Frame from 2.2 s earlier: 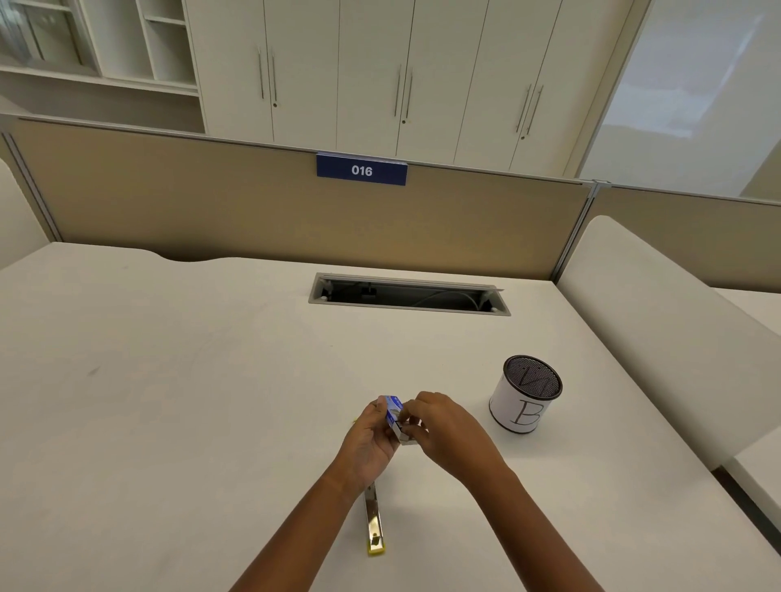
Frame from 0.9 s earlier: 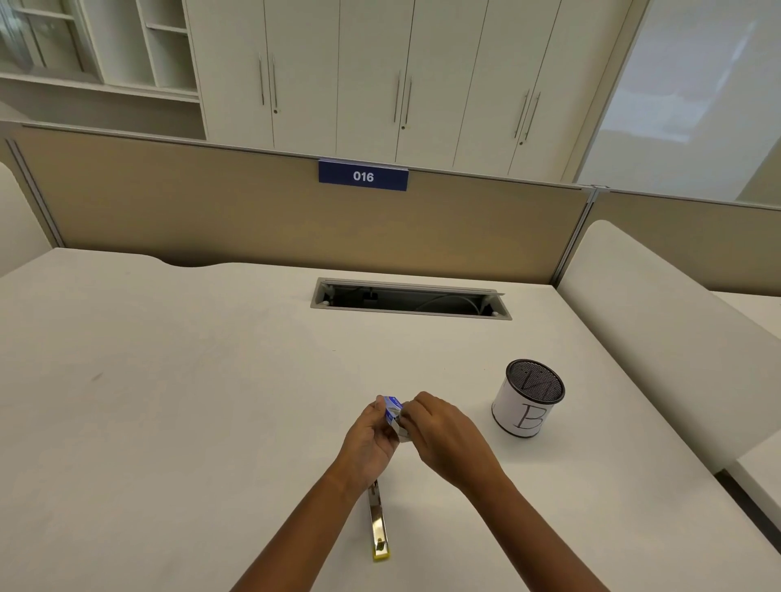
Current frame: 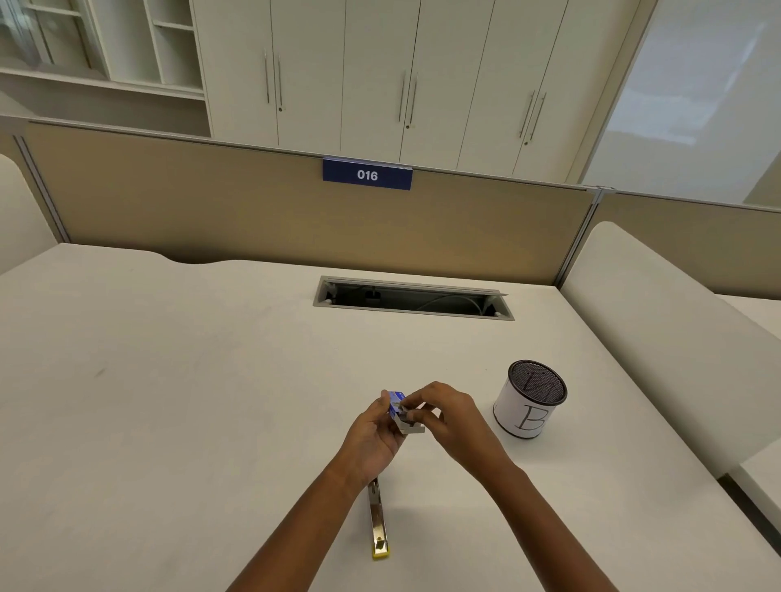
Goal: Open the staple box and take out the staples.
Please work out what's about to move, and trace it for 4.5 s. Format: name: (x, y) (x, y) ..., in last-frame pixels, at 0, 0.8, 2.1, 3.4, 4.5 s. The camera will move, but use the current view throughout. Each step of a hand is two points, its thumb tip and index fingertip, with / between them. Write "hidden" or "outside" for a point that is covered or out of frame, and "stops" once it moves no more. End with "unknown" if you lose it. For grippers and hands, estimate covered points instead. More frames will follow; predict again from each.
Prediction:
left hand: (387, 392)/(410, 396) (384, 391)/(406, 396) (379, 387)/(395, 383) (381, 389)/(396, 386) (393, 395)/(411, 404)
right hand: (412, 407)/(400, 402) (417, 407)/(392, 398) (411, 394)/(406, 397) (427, 406)/(412, 404) (401, 418)/(406, 422)

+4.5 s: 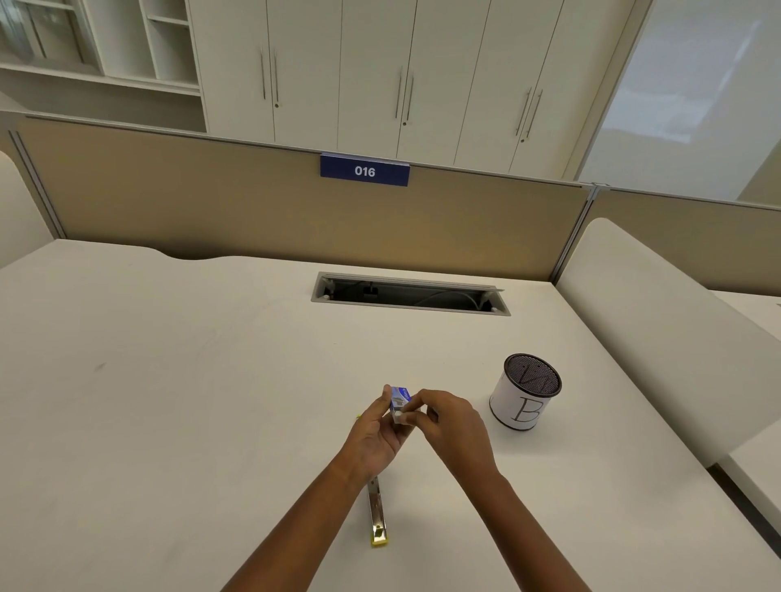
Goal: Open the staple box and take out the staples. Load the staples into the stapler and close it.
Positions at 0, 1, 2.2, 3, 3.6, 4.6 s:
small blue staple box: (400, 404) (422, 429) (495, 443) stops
yellow and metal stapler: (373, 487) (373, 487) (373, 487) (401, 476) (402, 436) (408, 434)
strip of metal staples: hidden hidden hidden (424, 431) (420, 426) (407, 413)
left hand: (391, 388)/(409, 397) (414, 410)/(430, 419) (339, 422)/(362, 388) (358, 440)/(365, 429) (372, 431)/(375, 421) (373, 383)/(387, 391)
right hand: (399, 410)/(403, 414) (413, 438)/(415, 409) (481, 446)/(493, 420) (429, 434)/(422, 430) (421, 421)/(414, 415) (400, 408)/(400, 403)

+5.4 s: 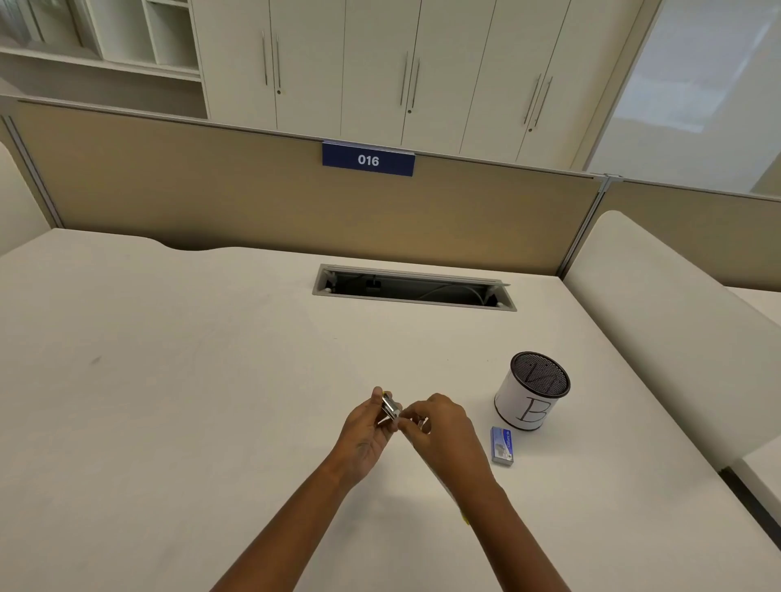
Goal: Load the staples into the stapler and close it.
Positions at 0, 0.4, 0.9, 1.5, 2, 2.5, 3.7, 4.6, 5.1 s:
yellow and metal stapler: (393, 414) (433, 470) (432, 471) (424, 479) (429, 482) (428, 479) (418, 464) (415, 461) (397, 446)
left hand: (379, 387)/(395, 398) (390, 389)/(410, 402) (397, 394)/(417, 409) (401, 398)/(418, 414) (400, 398)/(417, 413) (394, 402)/(408, 416) (413, 411)/(424, 435) (399, 410)/(416, 424) (375, 399)/(397, 416)
right hand: (398, 411)/(398, 408) (391, 417)/(393, 394) (398, 423)/(403, 401) (406, 430)/(406, 406) (404, 431)/(407, 417) (417, 437)/(407, 427) (403, 435)/(421, 407) (406, 431)/(406, 419) (391, 448)/(401, 433)

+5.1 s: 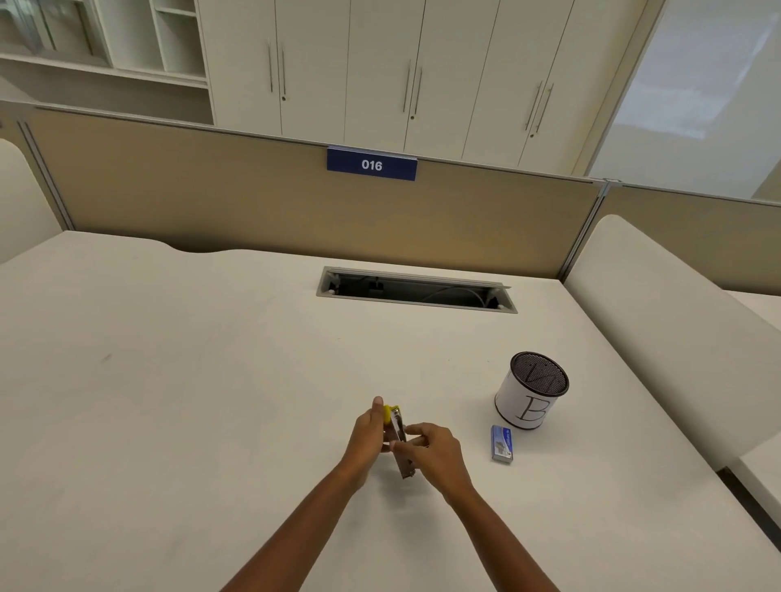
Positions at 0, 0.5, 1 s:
yellow and metal stapler: (399, 442) (389, 420) (385, 416)
left hand: (377, 396)/(398, 413) (368, 429)/(360, 405) (359, 432)/(351, 402)
right hand: (393, 444)/(403, 430) (381, 431)/(394, 426) (379, 426)/(397, 417)

